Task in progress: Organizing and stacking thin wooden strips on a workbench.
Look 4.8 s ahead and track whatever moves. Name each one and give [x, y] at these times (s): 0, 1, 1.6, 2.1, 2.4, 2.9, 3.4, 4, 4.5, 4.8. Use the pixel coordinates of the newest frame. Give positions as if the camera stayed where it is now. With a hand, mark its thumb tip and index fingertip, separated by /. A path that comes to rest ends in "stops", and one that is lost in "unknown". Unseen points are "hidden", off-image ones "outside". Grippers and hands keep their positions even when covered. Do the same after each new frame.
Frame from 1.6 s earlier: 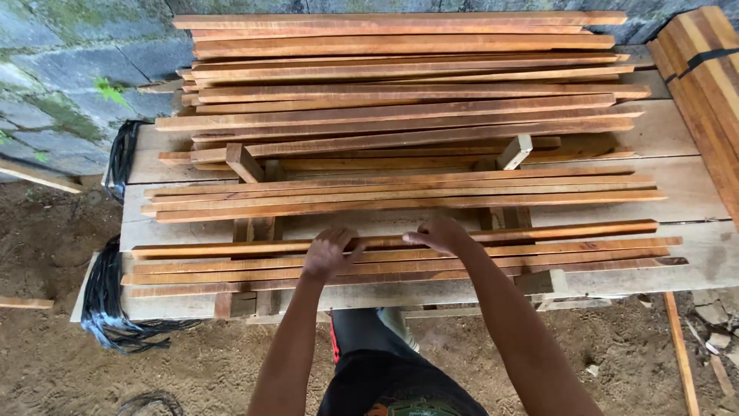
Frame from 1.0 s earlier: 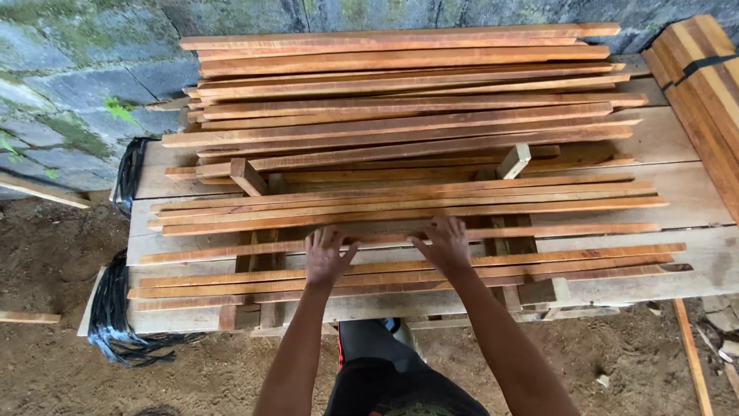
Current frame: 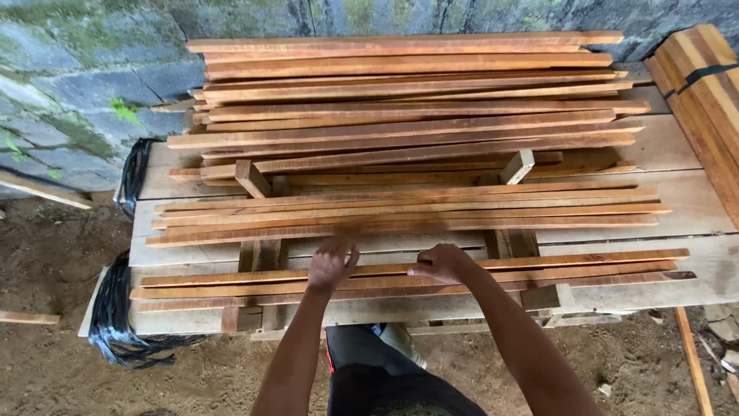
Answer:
thin orange wooden strip: [413, 268] [410, 246] [411, 238] [410, 254] [407, 242] [409, 252] [404, 241] stops
thin orange wooden strip: [403, 282] [403, 282] [403, 282] [403, 282] [403, 282] [403, 282] [403, 282] [403, 281] [399, 271] [396, 264]
left hand: [357, 248]/[353, 248] [359, 256]/[349, 249] [350, 255]/[346, 246] [352, 263]/[346, 243] [343, 256]/[339, 244] [353, 257]/[338, 256] [343, 257]/[332, 246] [351, 280]/[347, 280] [355, 272]/[342, 276] [357, 279]/[346, 265]
right hand: [405, 270]/[422, 274] [412, 252]/[428, 241] [418, 260]/[426, 245] [425, 262]/[434, 246] [424, 250]/[434, 236] [415, 257]/[426, 250] [422, 252]/[434, 238] [419, 289]/[437, 284] [415, 288]/[427, 263] [416, 272]/[429, 261]

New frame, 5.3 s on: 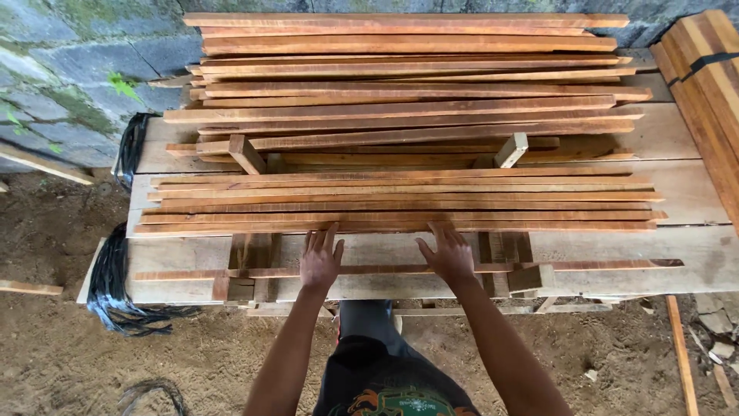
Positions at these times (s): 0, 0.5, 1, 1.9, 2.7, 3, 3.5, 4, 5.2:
thin orange wooden strip: [395, 226] [396, 224] [396, 224] [396, 224] [396, 224] [396, 224] [396, 224] [396, 224] [396, 243]
thin wooden strip with dark tip: [408, 269] [402, 258] [401, 246] [399, 249] [400, 242] [401, 236] [404, 259] [406, 271] [403, 261]
left hand: [342, 240]/[337, 224] [348, 268]/[347, 251] [352, 246]/[348, 243] [322, 244]/[323, 245] [316, 246]/[322, 237] [319, 244]/[323, 230] [319, 268]/[323, 259] [322, 267]/[321, 269] [324, 238]/[318, 240]
right hand: [417, 238]/[430, 223] [414, 252]/[422, 257] [418, 249]/[420, 242] [441, 244]/[444, 239] [440, 245]/[444, 232] [438, 245]/[445, 232] [449, 263]/[450, 255] [438, 269]/[451, 265] [454, 249]/[453, 239]

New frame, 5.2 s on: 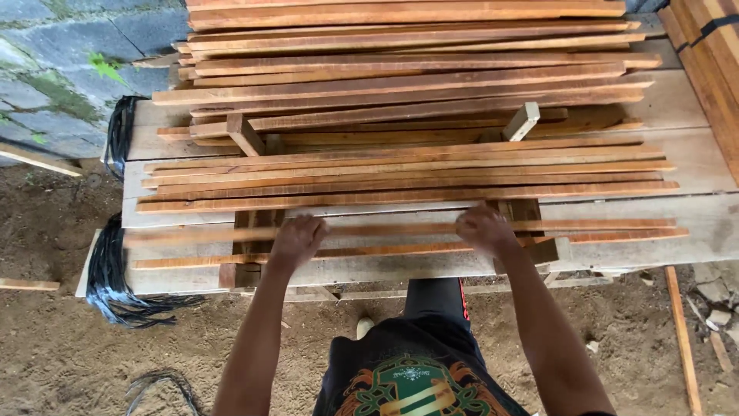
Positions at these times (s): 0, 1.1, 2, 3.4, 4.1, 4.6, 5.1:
thin orange wooden strip: [416, 177] [416, 177] [416, 177] [416, 177] [416, 177] [411, 195] [412, 198]
thin reddish-brown wooden strip: [403, 186] [403, 186] [403, 186] [397, 199] [395, 218] stops
thin orange wooden strip: [408, 196] [408, 196] [404, 208] [401, 228] stops
left hand: [326, 225]/[320, 228] [330, 223]/[319, 231] [321, 202]/[311, 209] [320, 207]/[313, 192] [325, 200]/[309, 215] [320, 198]/[313, 183] [319, 200]/[314, 196]
right hand: [459, 233]/[458, 223] [452, 217]/[469, 227] [450, 201]/[465, 203] [455, 200]/[466, 187] [451, 191]/[472, 207] [452, 192]/[464, 177] [449, 193]/[466, 189]

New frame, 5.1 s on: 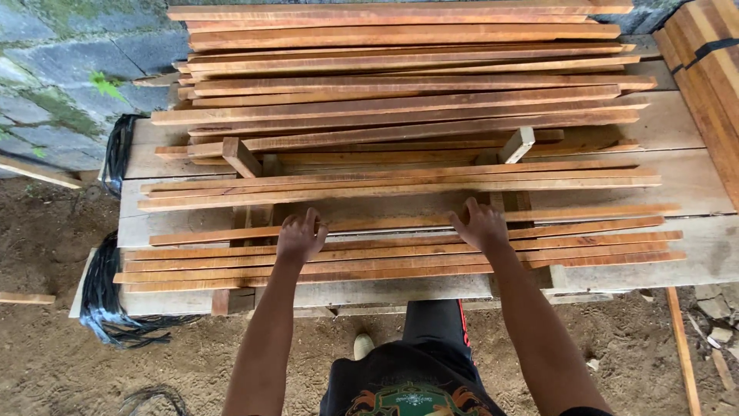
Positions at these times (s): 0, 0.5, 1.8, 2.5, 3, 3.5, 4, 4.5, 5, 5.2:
thin golden wooden strip: [398, 179] [398, 179] [398, 179] [398, 179] [401, 192] [401, 210] stops
thin pale tan wooden strip: [400, 187] [400, 187] [397, 200] [402, 224] stops
left hand: [321, 226]/[315, 222] [326, 219]/[314, 228] [326, 207]/[320, 197] [328, 206]/[311, 223] [320, 206]/[315, 187] [323, 197]/[316, 205] [324, 198]/[318, 206] [321, 200]/[314, 189] [322, 193]/[318, 180] [316, 185]/[314, 168]
right hand: [451, 218]/[468, 213] [452, 215]/[467, 219] [453, 201]/[465, 186] [455, 202]/[464, 210] [458, 199]/[465, 183] [456, 201]/[463, 198] [454, 190]/[464, 188] [457, 191]/[464, 175] [457, 185]/[468, 171] [462, 176]/[469, 167]

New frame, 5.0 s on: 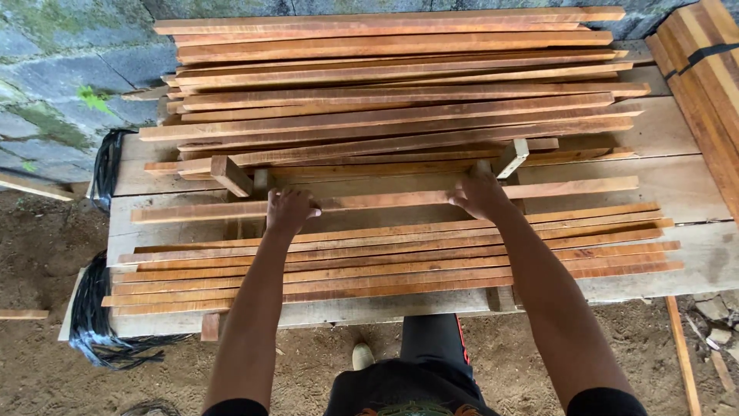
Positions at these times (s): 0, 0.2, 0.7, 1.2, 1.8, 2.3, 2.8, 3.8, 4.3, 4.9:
thin golden wooden strip: [397, 230] [397, 230] [397, 230] [395, 187] stops
thin pale tan wooden strip: [396, 239] [396, 239] [396, 239] [396, 239] [396, 239] [388, 237] [388, 226] [388, 199] [388, 205] [388, 205]
thin orange wooden strip: [404, 247] [404, 247] [404, 247] [404, 247] [404, 247] [404, 247] [404, 247] [404, 247] [406, 246] [403, 232]
left hand: [314, 210]/[309, 197] [307, 203]/[304, 185] [326, 220]/[313, 234] [314, 201]/[313, 194] [315, 208]/[307, 187] [327, 248]/[316, 235] [326, 235]/[314, 230] [323, 228]/[314, 206] [336, 251]/[328, 253] [324, 249]/[316, 233]
right hand: [450, 200]/[460, 186] [454, 190]/[461, 181] [442, 208]/[452, 206] [449, 195]/[452, 176] [434, 200]/[449, 179] [436, 241]/[446, 222] [437, 226]/[454, 210] [442, 221]/[454, 192] [437, 245]/[450, 242] [447, 234]/[446, 222]

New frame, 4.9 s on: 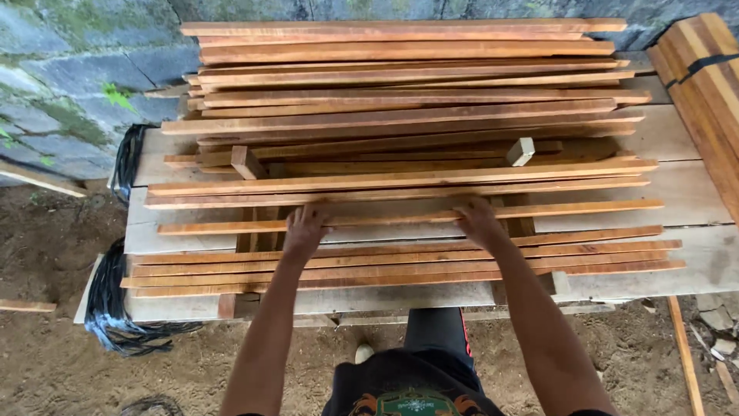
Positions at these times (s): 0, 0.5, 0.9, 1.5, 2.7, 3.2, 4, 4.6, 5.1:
thin orange wooden strip: [410, 217] [405, 181] [405, 187] [410, 210] [403, 182] [405, 197] [407, 186] [402, 174] [402, 182]
left hand: [333, 231]/[326, 216] [314, 188]/[312, 180] [325, 214]/[317, 201] [323, 218]/[320, 206] [315, 194]/[312, 192] [322, 216]/[320, 197] [314, 196]/[310, 190] [314, 176]/[311, 171] [323, 194]/[318, 189]
right hand: [453, 219]/[452, 208] [465, 178]/[463, 173] [453, 208]/[461, 203] [452, 214]/[458, 200] [450, 189]/[457, 184] [448, 214]/[452, 188] [457, 188]/[461, 184] [458, 173]/[458, 170] [461, 185]/[467, 191]

